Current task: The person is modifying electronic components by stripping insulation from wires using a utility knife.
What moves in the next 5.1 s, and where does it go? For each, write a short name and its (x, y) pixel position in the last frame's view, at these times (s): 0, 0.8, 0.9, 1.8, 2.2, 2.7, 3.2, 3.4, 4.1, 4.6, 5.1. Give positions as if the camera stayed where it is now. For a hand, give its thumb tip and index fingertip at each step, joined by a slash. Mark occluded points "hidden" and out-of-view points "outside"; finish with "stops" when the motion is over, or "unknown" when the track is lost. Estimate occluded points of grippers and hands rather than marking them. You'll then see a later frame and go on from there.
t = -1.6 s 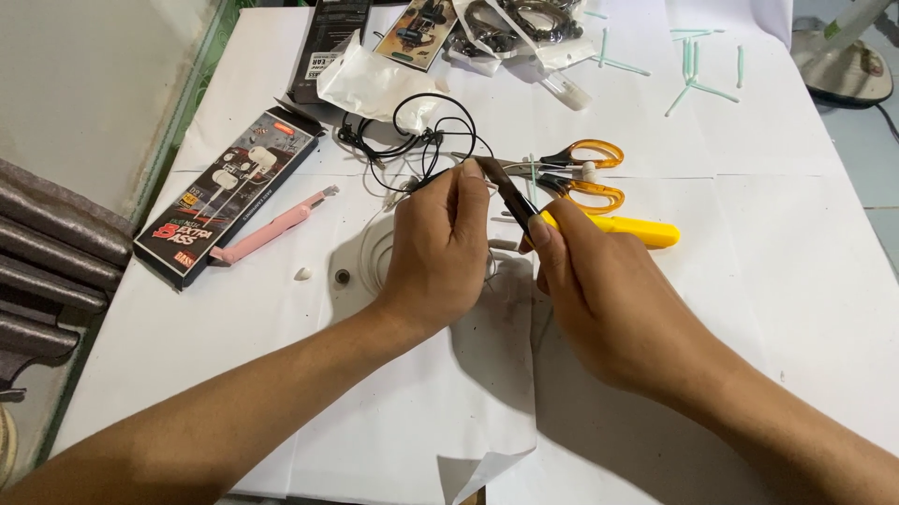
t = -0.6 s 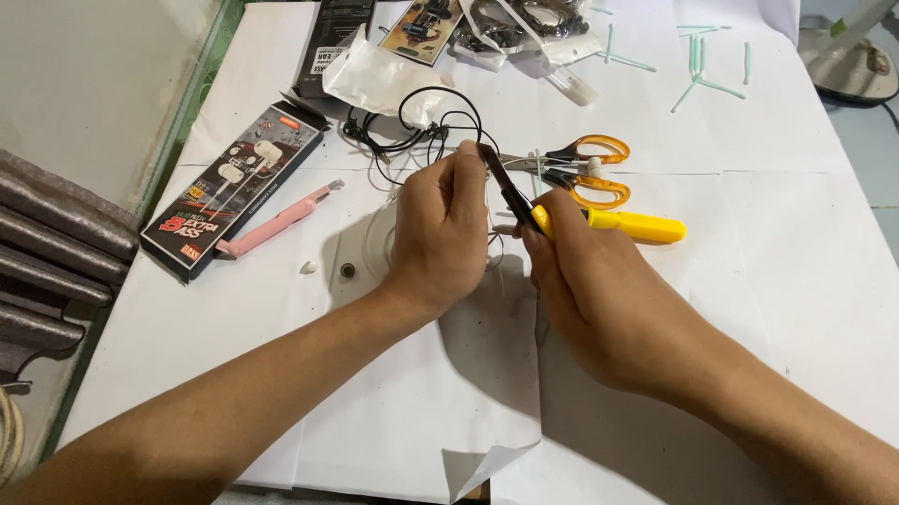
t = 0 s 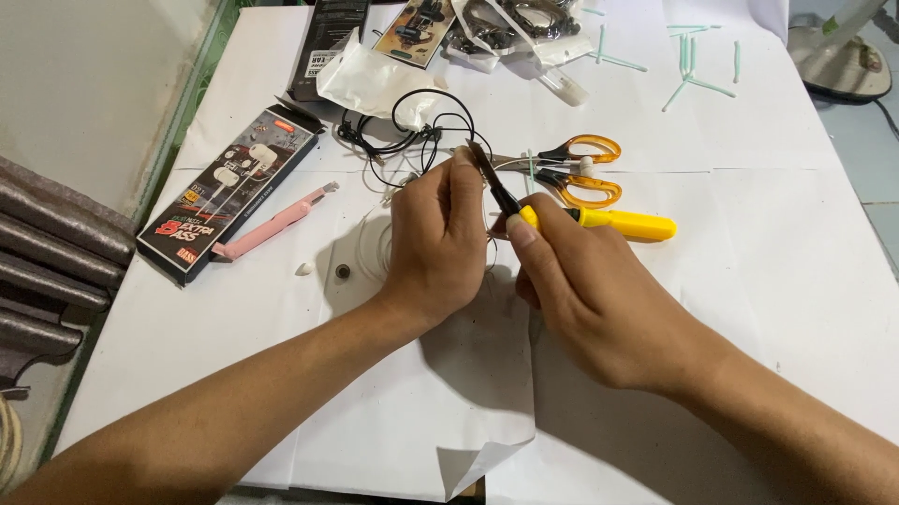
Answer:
yellow and black utility knife: (518, 216) (527, 233) (529, 236) (543, 238) (540, 239) (520, 233) (536, 228) (539, 225) (552, 234) (551, 232) (589, 178)
white wired earphones: (473, 167) (470, 170) (470, 170) (478, 170) (479, 172) (468, 167) (482, 171) (488, 174) (492, 181) (488, 181) (499, 181)
left hand: (466, 156)/(456, 219) (454, 150)/(467, 207) (454, 149)/(466, 210) (464, 150)/(462, 222) (463, 153)/(463, 219) (461, 159)/(460, 213) (485, 173)/(472, 212) (493, 186)/(482, 210) (480, 180)/(488, 212) (472, 193)/(469, 231) (483, 174)/(473, 228)
right hand: (514, 222)/(531, 265) (535, 204)/(517, 260) (539, 202)/(521, 259) (554, 193)/(535, 265) (548, 198)/(539, 268) (527, 211)/(536, 282) (545, 216)/(556, 287) (550, 216)/(564, 281) (565, 199)/(524, 279) (545, 240)/(575, 287) (593, 178)/(581, 237)

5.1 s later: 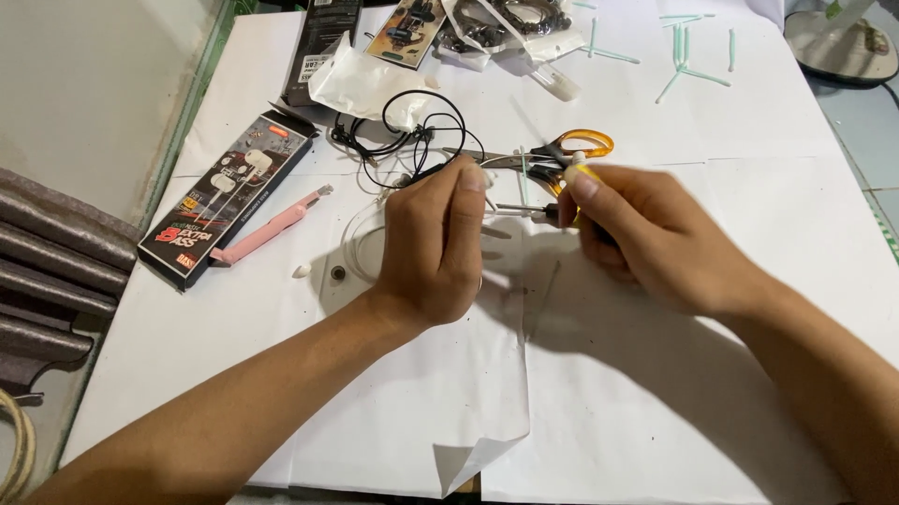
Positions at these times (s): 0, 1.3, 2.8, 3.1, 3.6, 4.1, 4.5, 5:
yellow and black utility knife: (576, 174) (572, 214) (561, 212) (576, 196) (569, 259) (553, 278) stops
white wired earphones: (483, 180) (530, 226) (536, 225) (522, 226) (468, 178) (463, 178) (465, 171) (467, 166)
left hand: (466, 173)/(460, 227) (523, 210)/(477, 263) (533, 233)/(502, 263) (520, 210)/(480, 251) (460, 162)/(454, 225) (453, 146)/(463, 216) (457, 156)/(439, 217) (458, 151)/(463, 193)
right hand: (579, 173)/(571, 233) (555, 247)/(571, 264) (545, 249)/(549, 278) (556, 204)/(549, 248) (557, 216)/(556, 283) (534, 244)/(536, 308) (536, 235)/(536, 303) (539, 232)/(544, 299)

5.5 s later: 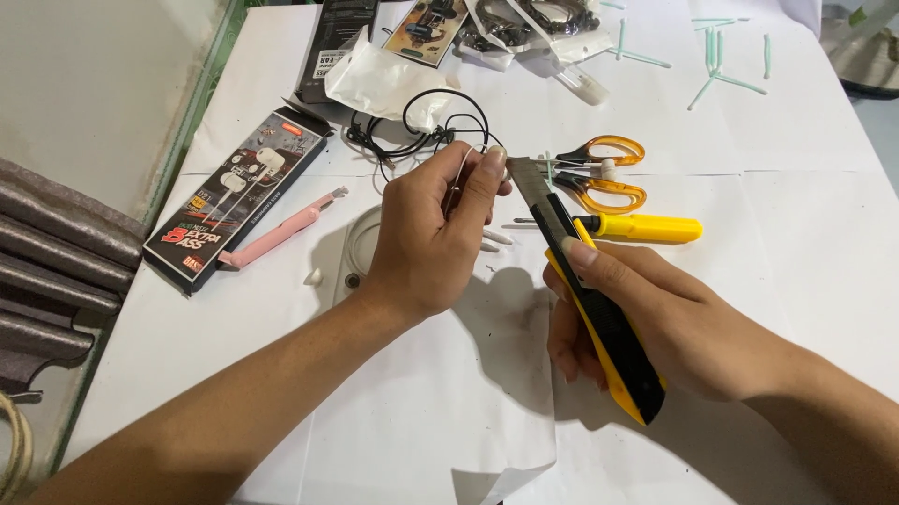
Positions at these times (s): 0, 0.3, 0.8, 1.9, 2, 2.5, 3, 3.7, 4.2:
yellow and black utility knife: (584, 288) (585, 288) (582, 286) (563, 281) (563, 283) (548, 291) (554, 281) (567, 270) (568, 276)
left hand: (498, 157)/(486, 207) (501, 158)/(494, 206) (507, 165)/(483, 208) (475, 140)/(476, 205) (475, 141)/(466, 206) (474, 141)/(460, 197) (485, 147)/(470, 195) (476, 143)/(463, 195) (475, 140)/(460, 199)
right hand: (568, 241)/(570, 327) (568, 241)/(567, 324) (556, 244)/(581, 355) (549, 241)/(561, 302) (547, 243)/(556, 304) (528, 259)/(517, 307) (526, 252)/(548, 319) (544, 231)/(567, 329) (552, 233)/(565, 311)

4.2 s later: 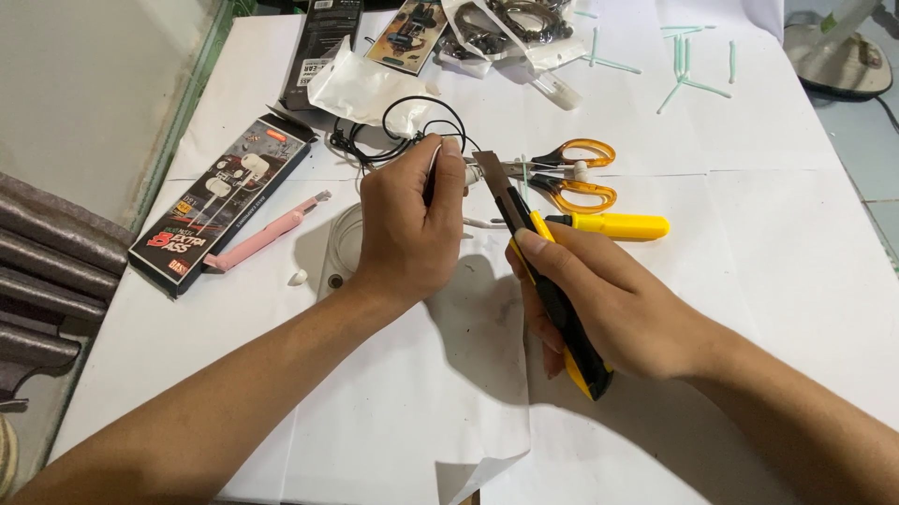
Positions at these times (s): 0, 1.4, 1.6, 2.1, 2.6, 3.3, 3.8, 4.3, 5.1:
yellow and black utility knife: (541, 272) (538, 276) (549, 276) (523, 269) (496, 249) (483, 253) (476, 255) (473, 256) (480, 255)
white wired earphones: (471, 173) (471, 173) (473, 171) (463, 157) (441, 135) (432, 135) (427, 145) stops
left hand: (450, 143)/(438, 200) (459, 167)/(456, 194) (470, 161)/(454, 201) (455, 150)/(447, 186) (433, 121)/(427, 168) (425, 120)/(424, 168) (408, 108)/(417, 179) (417, 116)/(408, 176) (430, 115)/(411, 181)
right hand: (525, 231)/(539, 306) (512, 237)/(548, 326) (518, 236)/(551, 309) (500, 230)/(524, 301) (469, 214)/(501, 266) (460, 223)/(486, 289) (458, 224)/(447, 273) (451, 221)/(483, 326) (459, 220)/(477, 292)

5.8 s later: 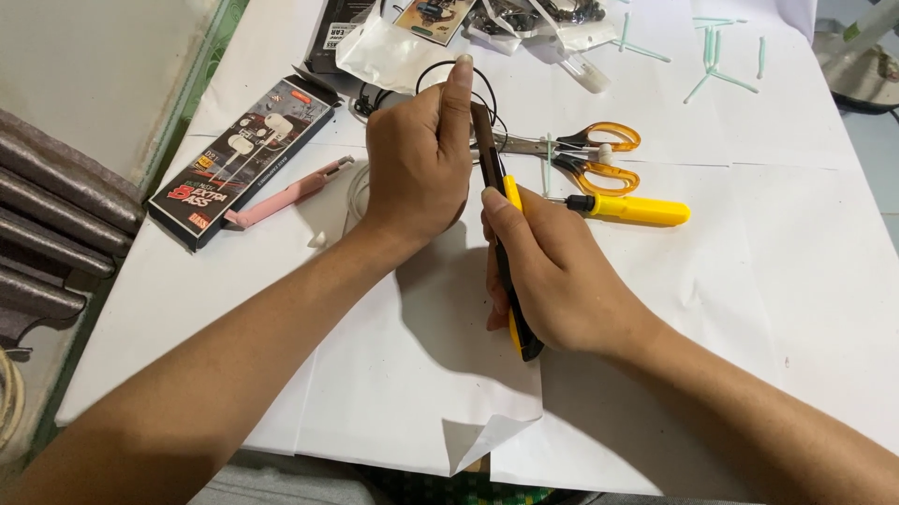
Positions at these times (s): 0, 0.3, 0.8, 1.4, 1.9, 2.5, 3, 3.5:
yellow and black utility knife: (506, 226) (509, 225) (507, 207) (506, 205) (512, 209) (524, 219) stops
white wired earphones: (468, 126) (475, 128) (473, 138) (471, 137) (467, 142) (469, 146) (465, 144) (486, 159)
left hand: (466, 74)/(440, 149) (477, 82)/(445, 150) (463, 82)/(431, 159) (455, 79)/(467, 155) (456, 87)/(461, 148) (482, 97)/(472, 167) (486, 102)/(474, 165) (497, 112)/(483, 182)
right hand: (487, 191)/(499, 257) (488, 194)/(507, 266) (484, 201)/(517, 248) (481, 208)/(518, 240) (496, 224)/(539, 233) (501, 235)/(553, 233) stops

